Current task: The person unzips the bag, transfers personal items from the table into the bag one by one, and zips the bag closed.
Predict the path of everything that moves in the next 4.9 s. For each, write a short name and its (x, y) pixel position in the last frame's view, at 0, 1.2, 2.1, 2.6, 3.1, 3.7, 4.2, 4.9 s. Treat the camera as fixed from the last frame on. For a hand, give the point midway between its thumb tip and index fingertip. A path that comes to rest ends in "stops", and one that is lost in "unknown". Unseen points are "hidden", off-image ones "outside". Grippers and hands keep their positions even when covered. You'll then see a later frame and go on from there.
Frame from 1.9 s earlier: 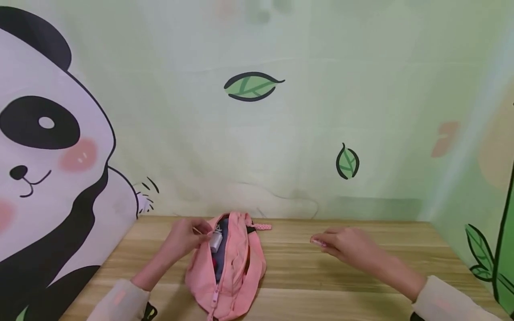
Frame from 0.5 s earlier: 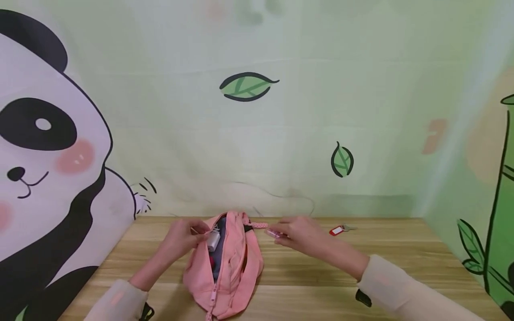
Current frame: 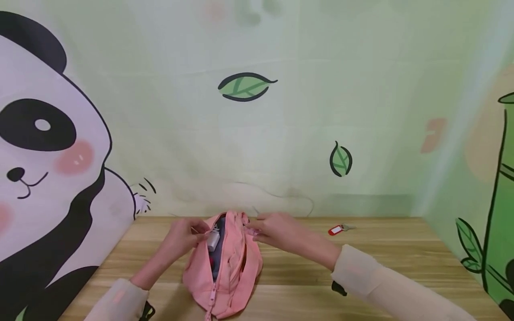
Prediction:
small pink tube: (251, 231) (215, 223) (225, 232) hidden hidden hidden hidden hidden
right hand: (246, 229) (217, 221) (226, 215) unknown

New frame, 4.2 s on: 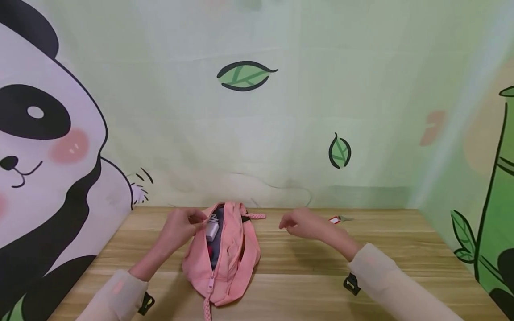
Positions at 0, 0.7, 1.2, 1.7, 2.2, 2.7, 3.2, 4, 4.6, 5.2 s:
key with red tag: (337, 219) (337, 219) (337, 219) (337, 219) (332, 222) (332, 221) (333, 220) (339, 224) (343, 217) (339, 209)
right hand: (278, 225) (308, 222) (317, 216) (322, 216) (325, 217) (324, 217) (326, 218) (332, 218) (334, 213) (331, 207)

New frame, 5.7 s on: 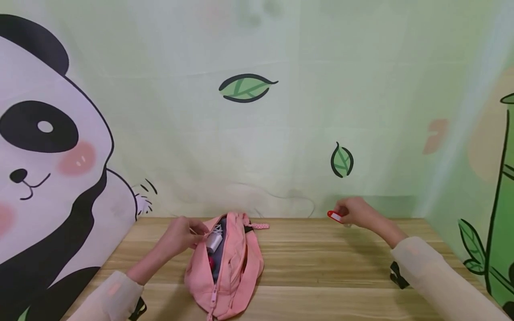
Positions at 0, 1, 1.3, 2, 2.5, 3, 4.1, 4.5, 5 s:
key with red tag: (335, 216) (312, 222) (305, 222) (288, 223) (287, 224) (277, 222) (247, 225) (233, 226) (218, 229)
right hand: (328, 214) (307, 221) (301, 220) (285, 220) (281, 221) (274, 219) (246, 223) (234, 224) (218, 226)

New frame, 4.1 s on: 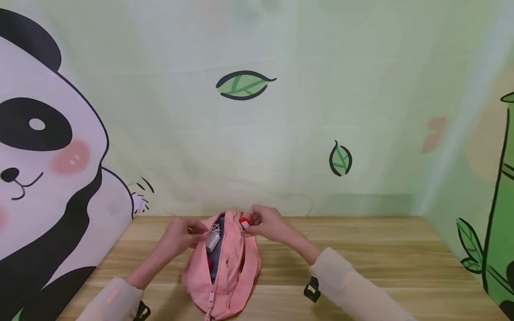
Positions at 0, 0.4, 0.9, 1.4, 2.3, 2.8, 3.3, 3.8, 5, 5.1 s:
key with red tag: (245, 224) (231, 226) (216, 229) (216, 220) hidden hidden hidden hidden hidden hidden
left hand: (208, 229) (206, 227) (204, 225) (204, 224) (207, 225) (217, 228) (227, 235) (224, 237) (219, 238) (216, 239)
right hand: (244, 222) (232, 223) (215, 225) (217, 219) (208, 233) (233, 233) (220, 300) (212, 312) (214, 317) (211, 307)

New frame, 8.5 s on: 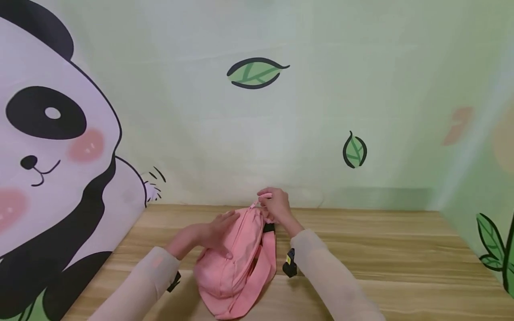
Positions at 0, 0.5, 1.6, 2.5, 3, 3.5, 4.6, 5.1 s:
pink zippered waist bag: (235, 260) (236, 259) (236, 259) (234, 259) (235, 260) (236, 260) (248, 262) (255, 262)
left hand: (234, 228) (243, 213) (247, 209) (245, 217) (247, 223) (245, 225) (249, 226) (255, 228)
right hand: (255, 194) (261, 200) (274, 200) (241, 235) (223, 269) (225, 272) (223, 271) (232, 271)

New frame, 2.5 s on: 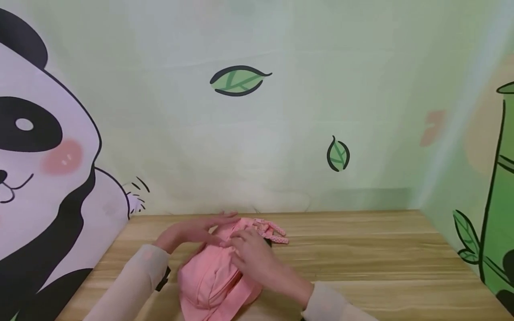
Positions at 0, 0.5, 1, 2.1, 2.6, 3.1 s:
pink zippered waist bag: (222, 267) (224, 269) (225, 269) (237, 270) (243, 270) hidden
left hand: (233, 224) (235, 230) (234, 232) (237, 233) (243, 235) unknown
right hand: (229, 242) (211, 279) (213, 282) (211, 281) (220, 281) unknown

